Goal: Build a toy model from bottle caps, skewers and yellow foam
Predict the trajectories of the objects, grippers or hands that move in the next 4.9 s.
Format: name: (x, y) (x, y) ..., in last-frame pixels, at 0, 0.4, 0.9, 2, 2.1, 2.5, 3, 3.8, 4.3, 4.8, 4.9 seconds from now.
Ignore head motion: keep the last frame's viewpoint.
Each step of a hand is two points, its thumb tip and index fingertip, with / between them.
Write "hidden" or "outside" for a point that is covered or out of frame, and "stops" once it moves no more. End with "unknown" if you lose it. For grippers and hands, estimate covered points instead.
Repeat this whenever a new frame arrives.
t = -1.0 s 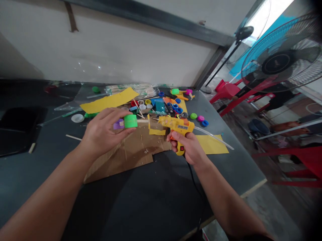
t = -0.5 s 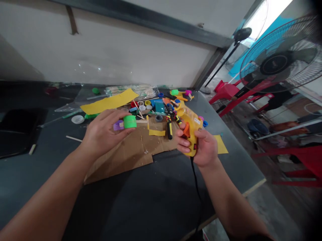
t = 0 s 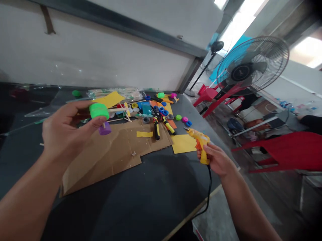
toy model of sticks with green and purple caps: (102, 118) (106, 120) (107, 122) (102, 123) (102, 123) (103, 122) (107, 123) (113, 128) (115, 139) (117, 143) (118, 143)
black and yellow scissors: (159, 122) (159, 122) (159, 122) (164, 99) (162, 98) (166, 101) stops
left hand: (106, 117)/(95, 102) (108, 118)/(99, 103) (110, 119)/(100, 106) (104, 120)/(99, 112) (103, 121)/(98, 112) (104, 121)/(101, 112) (111, 123)/(106, 113) (99, 112)/(105, 113) (114, 124)/(122, 126) (112, 135)/(113, 132) (112, 136)/(114, 132)
right hand: (202, 145)/(199, 144) (202, 148)/(201, 144) (203, 145)/(205, 145) (171, 99)/(174, 102) (169, 92)/(173, 98) (165, 96)/(164, 95) (132, 133)/(131, 109) (139, 110)/(138, 98) (117, 130)/(117, 122) (117, 136)/(114, 129) (117, 136)/(114, 129)

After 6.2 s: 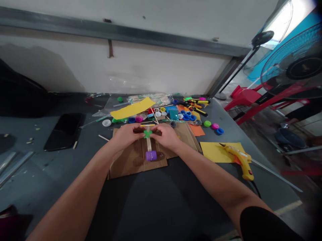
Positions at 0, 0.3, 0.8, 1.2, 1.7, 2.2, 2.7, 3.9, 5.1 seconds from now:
long yellow foam strip: (133, 108) (133, 108) (133, 108) (133, 108) (136, 97) (181, 161) (170, 177) (159, 178) (181, 132)
left hand: (146, 135)/(145, 132) (145, 136)/(145, 132) (139, 130)/(140, 126) (115, 109)/(117, 113) (113, 101)/(116, 101) (153, 194)/(164, 187) (149, 197)/(153, 191) (144, 194)/(148, 193) (152, 160)/(140, 150)
right hand: (149, 135)/(150, 132) (148, 137)/(150, 132) (159, 127)/(157, 119) (183, 107)/(181, 109) (181, 123)/(179, 122) (210, 139)/(193, 148) (196, 165)/(189, 157) (175, 181)/(175, 182) (196, 135)/(198, 139)

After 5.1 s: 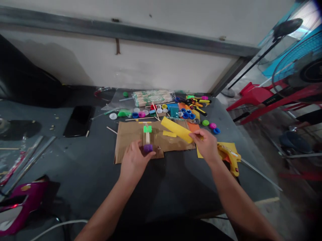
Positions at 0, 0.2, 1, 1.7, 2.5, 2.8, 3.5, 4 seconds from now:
toy model of sticks with green and purple caps: (148, 138) (148, 135) (138, 128) stops
long yellow foam strip: (178, 130) (172, 135) (171, 134) (163, 133) stops
left hand: (151, 152)/(141, 143) (147, 146)/(141, 140) (162, 142)/(163, 142) (171, 149)/(167, 136) (167, 149)/(158, 137) (166, 149)/(157, 136) (165, 150)/(158, 138) (157, 144)/(159, 136)
right hand: (190, 134)/(192, 137) (184, 138)/(186, 142) (175, 136)/(175, 137) (174, 131)/(174, 133) (173, 131)/(174, 132) (174, 131)/(174, 132) (174, 132)/(174, 132) (165, 136)/(166, 137)

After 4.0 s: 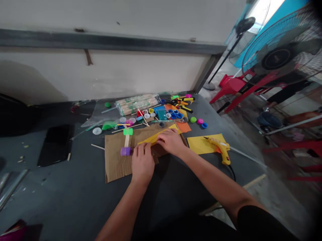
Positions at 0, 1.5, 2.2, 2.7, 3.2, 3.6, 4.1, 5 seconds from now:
long yellow foam strip: (155, 138) (156, 137) (147, 155) (103, 193) (117, 178) (127, 166) (140, 153) (148, 169)
left hand: (150, 150)/(150, 142) (152, 154)/(153, 142) (138, 146)/(135, 142) (118, 147)/(115, 148) (124, 142)/(121, 142) (132, 144)/(129, 141) (146, 147)/(140, 137) (146, 148)/(148, 152)
right hand: (157, 140)/(158, 141) (156, 138)/(159, 140) (143, 146)/(146, 146) (135, 147)/(138, 148) (136, 146)/(137, 148) (135, 143)/(140, 145) (145, 138)/(149, 138) (146, 140)/(151, 140)

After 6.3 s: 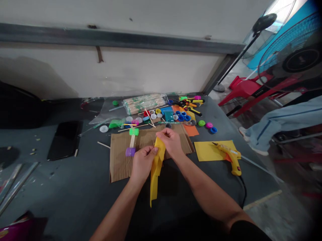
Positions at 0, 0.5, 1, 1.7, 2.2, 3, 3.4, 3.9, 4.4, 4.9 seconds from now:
long yellow foam strip: (156, 166) (155, 165) (155, 162) (152, 166) (152, 165) (141, 167) (139, 165) (140, 165) (140, 163) (142, 168)
left hand: (158, 147)/(159, 153) (160, 149)/(160, 153) (158, 149)/(158, 152) (155, 148)/(155, 151) (155, 148)/(156, 151) (127, 147)/(129, 152) (128, 147)/(130, 147) (129, 148)/(130, 147) (130, 146)/(132, 146) (141, 152)/(144, 156)
right hand: (157, 133)/(159, 137) (159, 132)/(161, 135) (159, 132)/(161, 134) (157, 134)/(158, 138) (156, 137)/(157, 139) (142, 149)/(141, 146) (137, 149)/(136, 146) (137, 149)/(136, 147) (139, 149)/(138, 146) (147, 147)/(151, 136)

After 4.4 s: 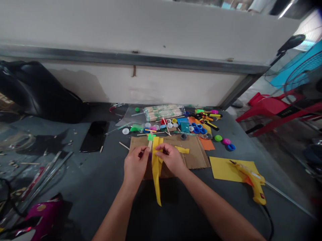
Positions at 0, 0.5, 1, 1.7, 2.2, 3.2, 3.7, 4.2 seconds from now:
black and yellow scissors: (206, 119) (206, 119) (206, 119) (206, 119) (206, 119) (211, 115) (205, 176) (193, 170)
long yellow foam strip: (156, 167) (159, 172) (162, 175) (165, 172) (172, 179) (166, 171) (165, 165) (164, 165)
left hand: (149, 150)/(150, 150) (160, 156)/(161, 161) (163, 159)/(163, 164) (166, 156)/(165, 161) (171, 160)/(171, 165) (166, 154)/(165, 160) (164, 153)/(164, 159) (164, 152)/(164, 156)
right hand: (156, 153)/(156, 150) (165, 152)/(169, 143) (169, 151)/(170, 151) (168, 155)/(167, 153) (180, 149)/(180, 153) (214, 124)/(214, 113) (214, 193)/(202, 184) (198, 183)/(189, 176)

